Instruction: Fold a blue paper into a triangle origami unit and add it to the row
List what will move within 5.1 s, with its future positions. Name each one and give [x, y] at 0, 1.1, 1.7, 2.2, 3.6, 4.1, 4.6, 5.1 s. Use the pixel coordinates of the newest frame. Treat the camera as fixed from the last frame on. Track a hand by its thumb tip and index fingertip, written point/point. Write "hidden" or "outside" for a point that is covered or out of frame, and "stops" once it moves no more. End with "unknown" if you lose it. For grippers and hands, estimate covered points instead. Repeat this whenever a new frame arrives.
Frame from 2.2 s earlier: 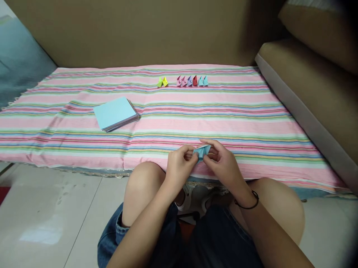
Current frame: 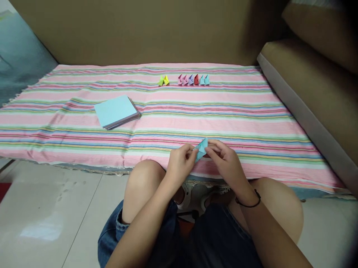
blue folded origami unit: [202, 149] [203, 151] [204, 150] [203, 143] [200, 152] [204, 150] [204, 154] [199, 156]
left hand: [199, 150]/[199, 155] [201, 148]/[202, 154] [202, 147]/[206, 149] [203, 147]/[204, 143] [202, 154]/[202, 147] [197, 153]/[195, 151] [197, 161]/[195, 162] [197, 163]/[190, 165]
right hand: [206, 148]/[202, 142] [208, 146]/[208, 142] [206, 148]/[203, 141] [203, 151]/[201, 144] [203, 153]/[198, 158] [215, 150]/[212, 144] [220, 154]/[216, 156] [203, 160]/[209, 159]

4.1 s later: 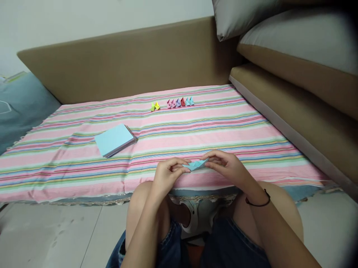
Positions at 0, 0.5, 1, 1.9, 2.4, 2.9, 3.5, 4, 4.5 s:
blue folded origami unit: [196, 165] [195, 169] [192, 171] [196, 170] [195, 167] [193, 169] [189, 165] [196, 149] [181, 141]
left hand: [191, 169]/[188, 167] [190, 176]/[189, 178] [192, 178]/[186, 181] [187, 172]/[191, 165] [194, 167]/[190, 165] [196, 174]/[191, 170] [193, 166]/[191, 166] [192, 141]/[196, 144] [176, 136]/[182, 135]
right hand: [205, 164]/[202, 159] [209, 166]/[206, 169] [197, 175]/[202, 173] [202, 170]/[208, 168] [200, 167]/[210, 169] [198, 171]/[207, 170] [196, 166]/[197, 168] [207, 150]/[205, 150] [191, 146]/[190, 147]

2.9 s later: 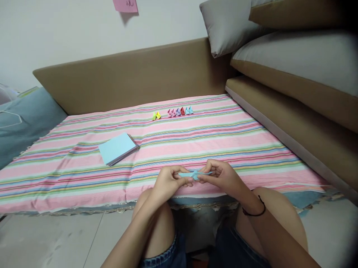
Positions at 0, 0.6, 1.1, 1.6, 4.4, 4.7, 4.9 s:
blue folded origami unit: [194, 175] [190, 171] [197, 156] [182, 148] hidden [184, 114] [184, 114]
left hand: [197, 180]/[192, 177] [194, 173]/[192, 172] [192, 149]/[196, 151] [177, 144]/[183, 142] [147, 144]/[153, 143] [127, 154]/[123, 148] [127, 157]/[122, 151]
right hand: [199, 177]/[207, 176] [197, 172]/[198, 174] [207, 156]/[205, 157] [192, 153]/[190, 154] unknown

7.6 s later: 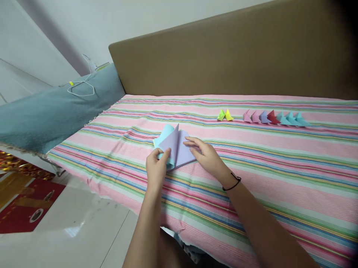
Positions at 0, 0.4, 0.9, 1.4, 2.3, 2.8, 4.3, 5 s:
light blue paper sheets: [167, 143] [172, 144] [172, 144] [171, 144] [166, 138] [155, 135] [233, 157] [104, 160]
bundle of colored paper with lavender top: [184, 148] [186, 148] [188, 147] [186, 146] [179, 150] [179, 150] [179, 150] [164, 151]
left hand: [170, 149]/[167, 158] [176, 150]/[168, 155] [181, 153]/[176, 144] [184, 157]/[174, 145] [172, 149]/[168, 157] [162, 148]/[137, 137] [213, 156]/[212, 145] [107, 165]/[106, 163]
right hand: [191, 148]/[184, 137] [187, 142]/[182, 146] [189, 149]/[191, 153] [187, 148]/[192, 154] [193, 145]/[193, 144] [205, 133]/[196, 139] [242, 155]/[234, 151] [174, 165]/[166, 158]

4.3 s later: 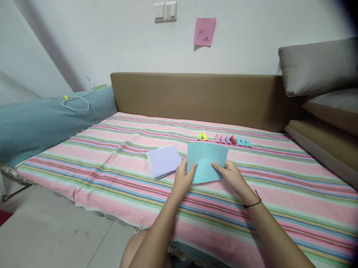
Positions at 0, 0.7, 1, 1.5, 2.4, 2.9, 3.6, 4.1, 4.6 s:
light blue paper sheets: [206, 162] [111, 166] [113, 167] [116, 167] [119, 168] [119, 168] [118, 168] [131, 161] [234, 200]
bundle of colored paper with lavender top: [165, 160] [158, 161] [155, 159] [155, 160] [157, 161] [158, 160] [159, 160] [183, 136] [252, 153]
left hand: [195, 163]/[194, 156] [105, 173]/[102, 173] [106, 174]/[104, 172] [108, 174]/[107, 172] [112, 174]/[111, 171] [112, 173]/[111, 171] [112, 174]/[111, 171] [122, 167]/[123, 163] [221, 188]/[225, 184]
right hand: [212, 162]/[209, 161] [165, 173]/[159, 168] [168, 167]/[158, 165] [168, 169]/[161, 166] [167, 173]/[167, 170] [168, 174]/[168, 169] [175, 169]/[166, 171] [193, 137]/[189, 135] [270, 174]/[256, 167]

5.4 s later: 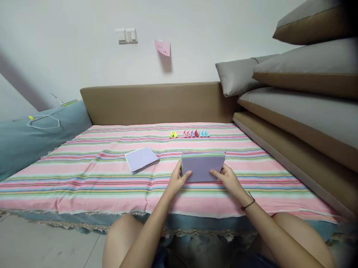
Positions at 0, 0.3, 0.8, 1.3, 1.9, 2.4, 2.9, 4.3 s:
bundle of colored paper with lavender top: [203, 167] [206, 174] [207, 173] [207, 170] [203, 162] [203, 166] [174, 149] [139, 161]
left hand: [193, 172]/[190, 160] [201, 173]/[197, 164] [191, 160]/[194, 160] [191, 156]/[194, 158] [199, 162]/[193, 153] [196, 165]/[192, 159] [167, 153]/[163, 151] [130, 163]/[132, 165]
right hand: [210, 170]/[209, 163] [211, 173]/[211, 165] [219, 165]/[213, 160] [222, 159]/[214, 155] [211, 163]/[213, 153] [210, 166]/[211, 158] [180, 152]/[181, 147] [140, 176]/[137, 162]

